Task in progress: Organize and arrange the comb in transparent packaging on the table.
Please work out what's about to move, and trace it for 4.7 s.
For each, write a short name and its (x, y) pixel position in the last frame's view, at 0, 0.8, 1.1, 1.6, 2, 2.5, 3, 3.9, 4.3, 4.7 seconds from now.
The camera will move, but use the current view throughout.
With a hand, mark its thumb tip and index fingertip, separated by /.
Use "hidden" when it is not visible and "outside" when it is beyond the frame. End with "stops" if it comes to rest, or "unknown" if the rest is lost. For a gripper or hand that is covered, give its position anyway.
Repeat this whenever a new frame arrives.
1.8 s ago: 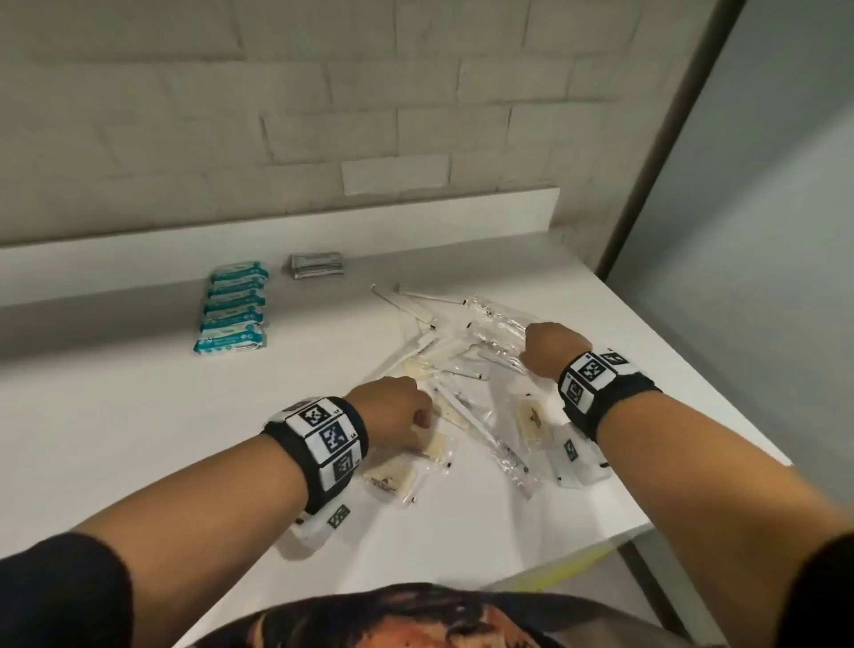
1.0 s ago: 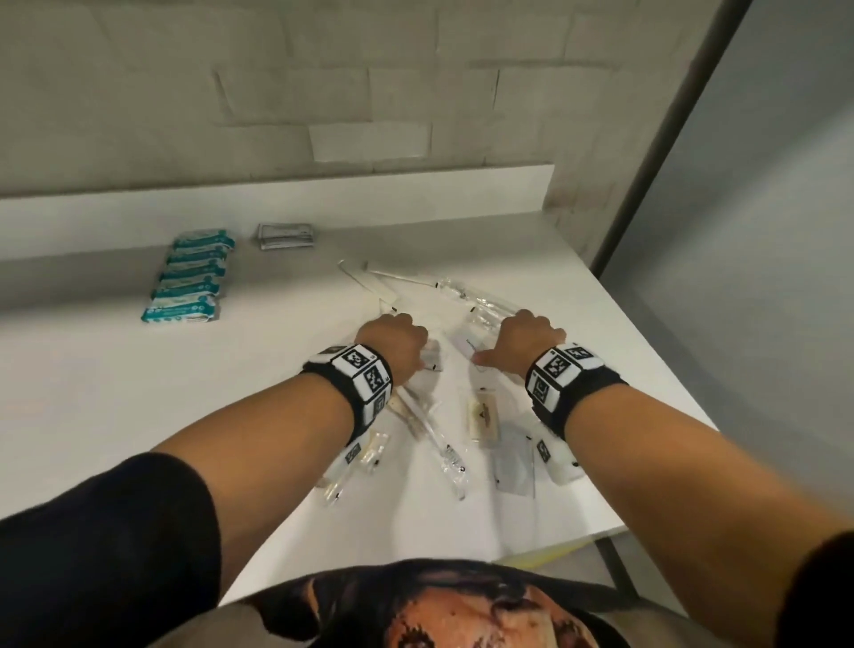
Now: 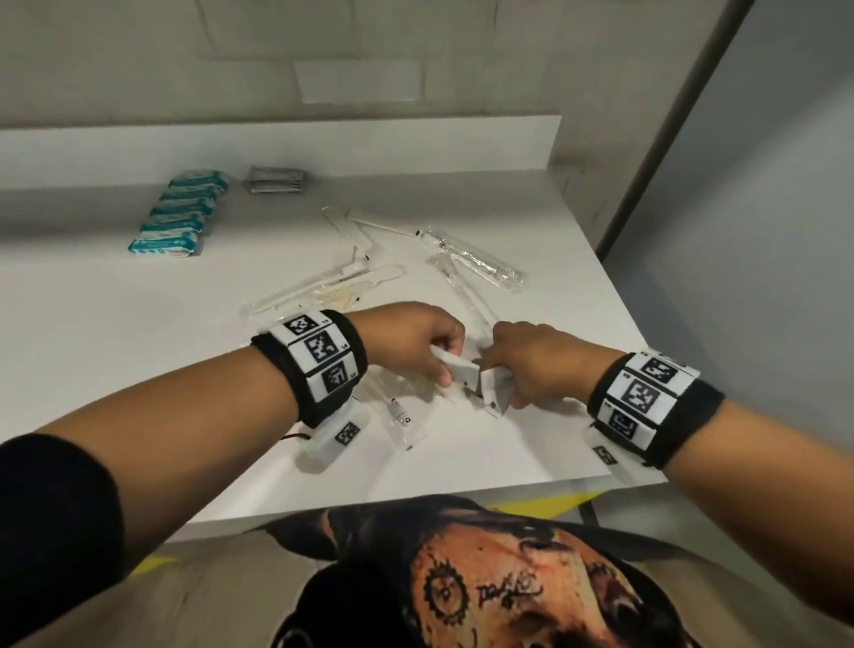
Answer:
bunch of white sachets: (456, 365) (372, 284) (346, 259) (361, 210) (344, 208) (262, 313) (200, 275) (316, 239) (340, 222) (300, 248)
flat white sachet: (494, 389) (483, 372) (434, 314) (419, 310) (453, 263) (348, 250) (318, 323) (357, 236) hidden hidden
left hand: (451, 382)/(450, 362) (373, 298)/(357, 282) (350, 270)/(331, 269) (365, 219)/(354, 212) (353, 224)/(348, 219) (252, 345)/(252, 320) (211, 285)/(205, 284) (309, 213)/(340, 219) (366, 230)/(376, 218) (314, 267)/(332, 246)
right hand: (514, 401)/(475, 367) (500, 375)/(479, 364) (437, 314)/(442, 305) (424, 305)/(426, 301) (455, 271)/(459, 266) (354, 262)/(357, 252) (326, 342)/(323, 330) (329, 226)/(330, 224) (345, 211)/(355, 218) (396, 316)/(402, 290)

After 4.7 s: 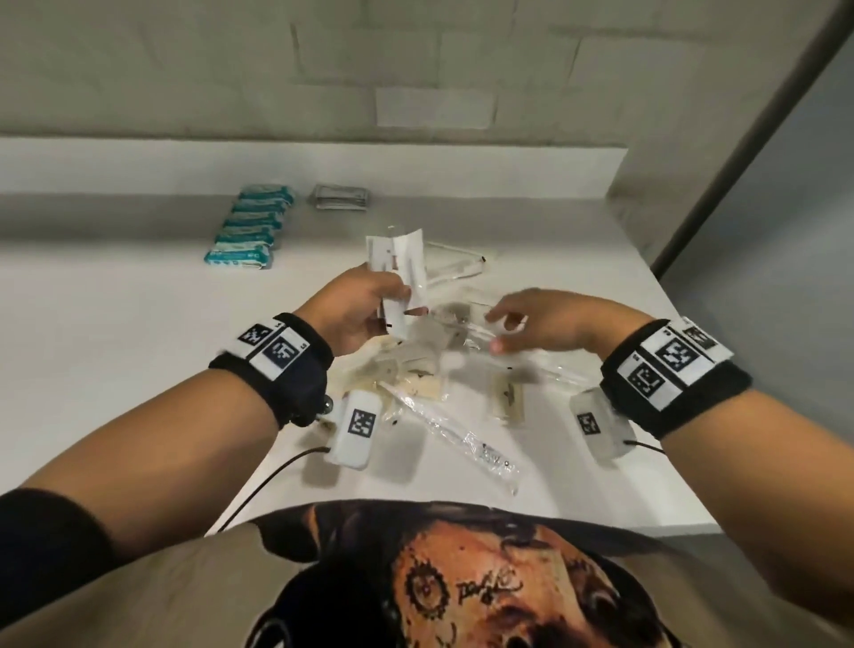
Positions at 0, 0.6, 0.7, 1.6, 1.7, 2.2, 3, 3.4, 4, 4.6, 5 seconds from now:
bunch of white sachets: (398, 274) (266, 294) (257, 308) (271, 297) (271, 296) (288, 294) (354, 292) (403, 277) (400, 270) (405, 278) (368, 280)
toothbrush in clear wrapper: (451, 434) (423, 408) (393, 370) (378, 378) stops
white comb in clear wrapper: (452, 248) (452, 248) (452, 248) (428, 232) (420, 236) (448, 276) (498, 278) hidden hidden hidden hidden
left hand: (407, 292)/(422, 272) (274, 283)/(271, 271) (271, 298)/(268, 281) (287, 292)/(290, 271) (285, 290)/(288, 269) (307, 293)/(307, 268) (372, 285)/(371, 273) (405, 267)/(414, 271) (416, 271)/(415, 261) (414, 257)/(418, 264) (377, 276)/(381, 252)
right hand: (485, 346)/(483, 318) (420, 424)/(410, 378) (417, 377)/(398, 359) (439, 236)/(439, 237) (418, 252)/(417, 238) (479, 285)/(466, 286) (501, 347)/(497, 323) (439, 282)/(453, 250) (434, 270)/(427, 217) (441, 247)/(444, 259) (424, 277)/(423, 273)

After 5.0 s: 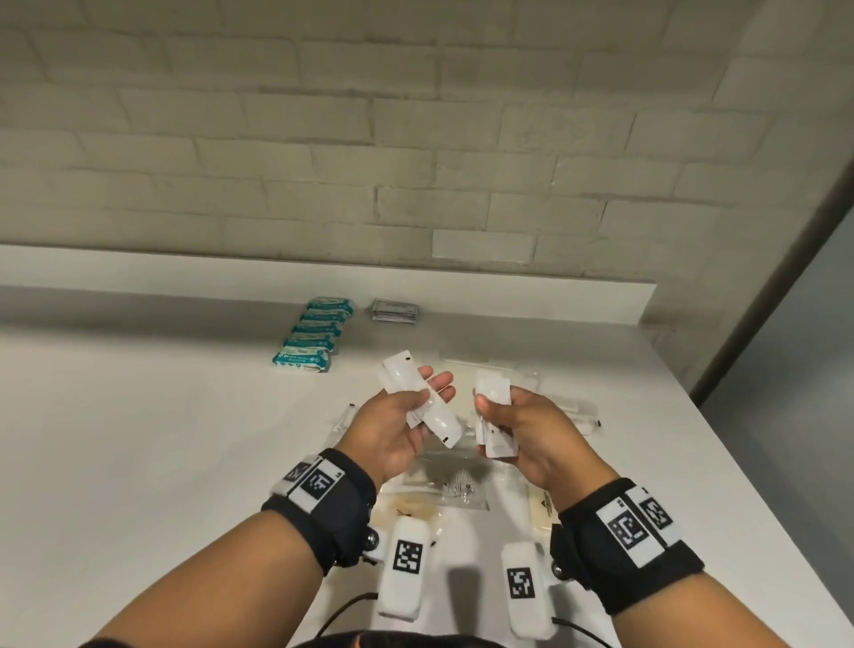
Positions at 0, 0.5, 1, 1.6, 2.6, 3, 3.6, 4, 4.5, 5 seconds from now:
bunch of white sachets: (422, 398) (402, 381) (387, 385) (329, 389) (373, 367) (458, 362) (378, 365) (361, 339) (384, 366) (361, 339)
left hand: (430, 395)/(435, 373) (416, 364)/(435, 373) (399, 415)/(404, 395) (340, 386)/(360, 386) (383, 375)/(374, 361) (370, 381)/(368, 367) (388, 343)/(410, 343) (393, 335)/(390, 329) (403, 376)/(415, 356) (366, 314)/(375, 298)
right hand: (474, 400)/(473, 395) (470, 394)/(462, 391) (445, 386)/(448, 382) (391, 409)/(399, 405) (386, 394)/(392, 371) (442, 350)/(446, 339) (360, 380)/(391, 302) (368, 380)/(405, 323) (377, 415)/(359, 284) (389, 341)/(396, 343)

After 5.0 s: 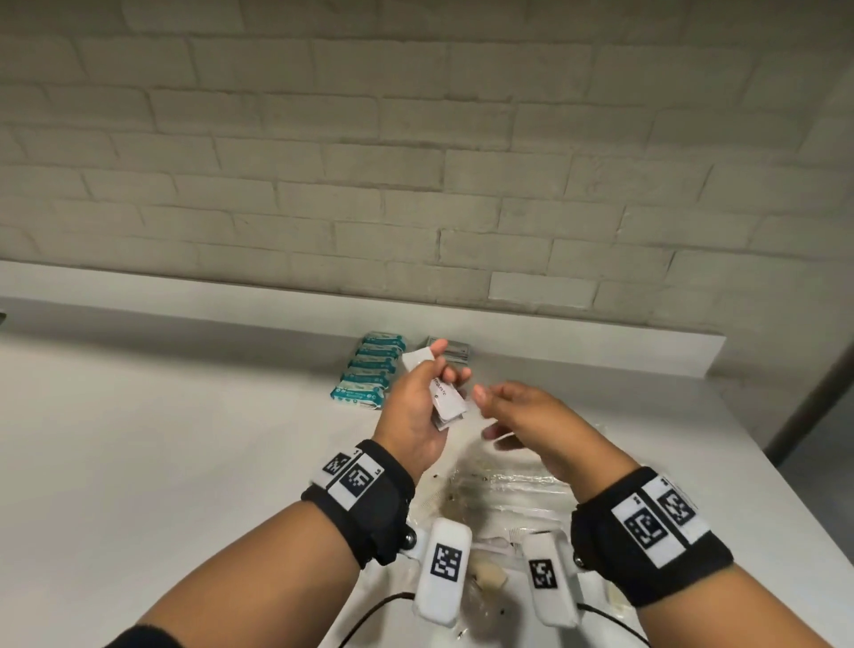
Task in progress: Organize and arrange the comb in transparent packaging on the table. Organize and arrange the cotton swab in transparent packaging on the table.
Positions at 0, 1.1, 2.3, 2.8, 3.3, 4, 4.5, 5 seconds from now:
bunch of white sachets: (435, 386) (454, 400) (446, 372) (439, 376) stops
cream packet in clear wrapper: hidden hidden hidden hidden (623, 588) hidden hidden (494, 559)
cream packet in clear wrapper: hidden hidden hidden hidden hidden (501, 414) (454, 403) hidden
toothbrush in clear wrapper: (472, 547) (472, 547) (472, 547) (472, 547) (472, 547) (484, 547) (511, 506) (543, 507)
toothbrush in clear wrapper: hidden hidden hidden hidden (544, 484) (556, 461) (521, 469) (521, 469)
left hand: (442, 362)/(449, 344) (448, 407)/(438, 400) (444, 391)/(442, 362) (473, 454)/(462, 441) (490, 486)/(462, 459) (509, 423)/(499, 400) (475, 420)/(463, 403) (415, 493)/(418, 458)
right hand: (468, 392)/(470, 392) (443, 398)/(460, 403) (454, 394)/(449, 359) (519, 509)/(521, 497) (576, 553)/(633, 575) (539, 557)/(550, 544) (551, 517)/(551, 497) (507, 584)/(512, 543)

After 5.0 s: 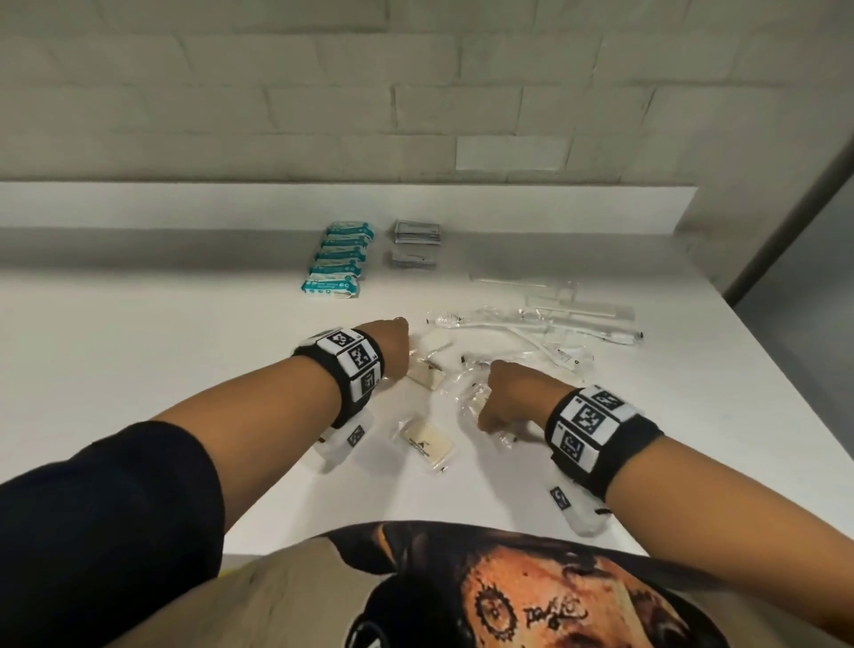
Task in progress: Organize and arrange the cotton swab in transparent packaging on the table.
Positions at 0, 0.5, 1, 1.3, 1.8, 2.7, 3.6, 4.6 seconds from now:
cream packet in clear wrapper: (476, 401) (486, 394) (496, 387) (459, 302) (422, 290) (454, 320) (625, 433) (623, 453)
cream packet in clear wrapper: (428, 441) (419, 449) hidden hidden hidden hidden hidden (617, 335)
cream packet in clear wrapper: (426, 374) (426, 374) (432, 362) (424, 312) (380, 280) (382, 314) (554, 356) (571, 335)
left hand: (399, 364)/(399, 334) (403, 337)/(402, 316) (435, 380)/(420, 368) (441, 280)/(470, 291) (426, 293)/(433, 290) (425, 338)/(421, 305) (548, 347)/(562, 339) (594, 349)/(592, 336)
right hand: (491, 425)/(493, 394) (420, 460)/(416, 408) (496, 398)/(504, 377) (467, 305)/(471, 289) (427, 295)/(440, 293) (455, 329)/(476, 302) (630, 402)/(627, 407) (615, 356)/(637, 362)

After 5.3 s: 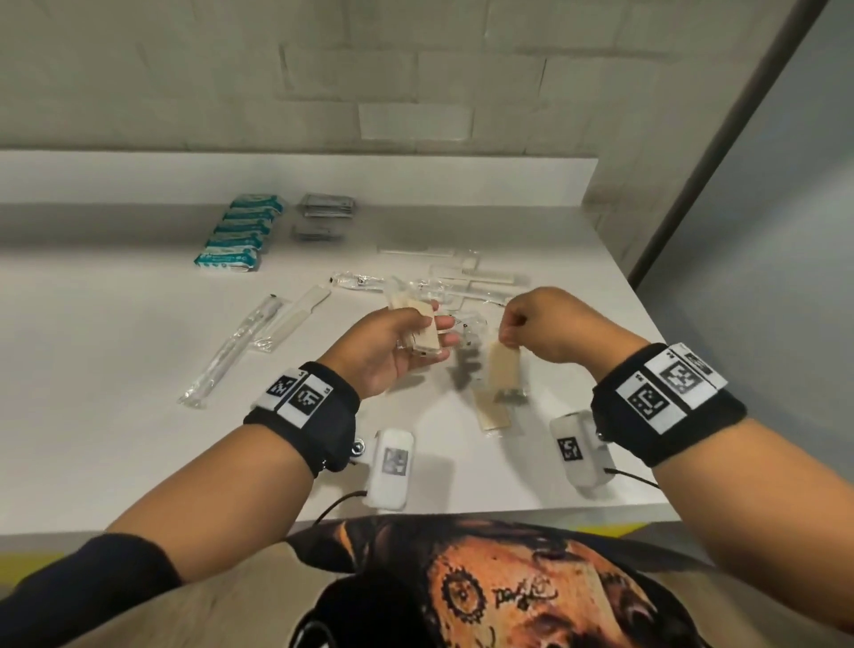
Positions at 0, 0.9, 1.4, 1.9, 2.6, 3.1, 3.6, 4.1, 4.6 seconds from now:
cream packet in clear wrapper: (504, 366) (491, 408) (491, 408) hidden hidden hidden hidden hidden hidden
cream packet in clear wrapper: hidden (441, 318) (489, 331) (493, 411) (493, 411) hidden hidden hidden hidden
cream packet in clear wrapper: (422, 327) (393, 298) (416, 306) (431, 319) (440, 321) (491, 405) (490, 406) (490, 406) hidden
cream packet in clear wrapper: hidden hidden hidden (399, 310) (395, 305) (407, 333) (440, 316) (498, 339) (491, 411)
left hand: (429, 322)/(443, 312) (432, 317)/(424, 306) (442, 322)/(448, 310) (432, 322)/(443, 311) (429, 329)/(422, 314) (409, 323)/(418, 306) (440, 316)/(430, 306) (434, 341)/(435, 341) (475, 409)/(469, 419)
right hand: (503, 332)/(503, 338) (458, 322)/(462, 325) (494, 305)/(489, 311) (473, 340)/(484, 346) (448, 292)/(452, 293) (485, 372)/(490, 368) (448, 336)/(464, 325) (508, 311)/(510, 316) (491, 367)/(521, 376)

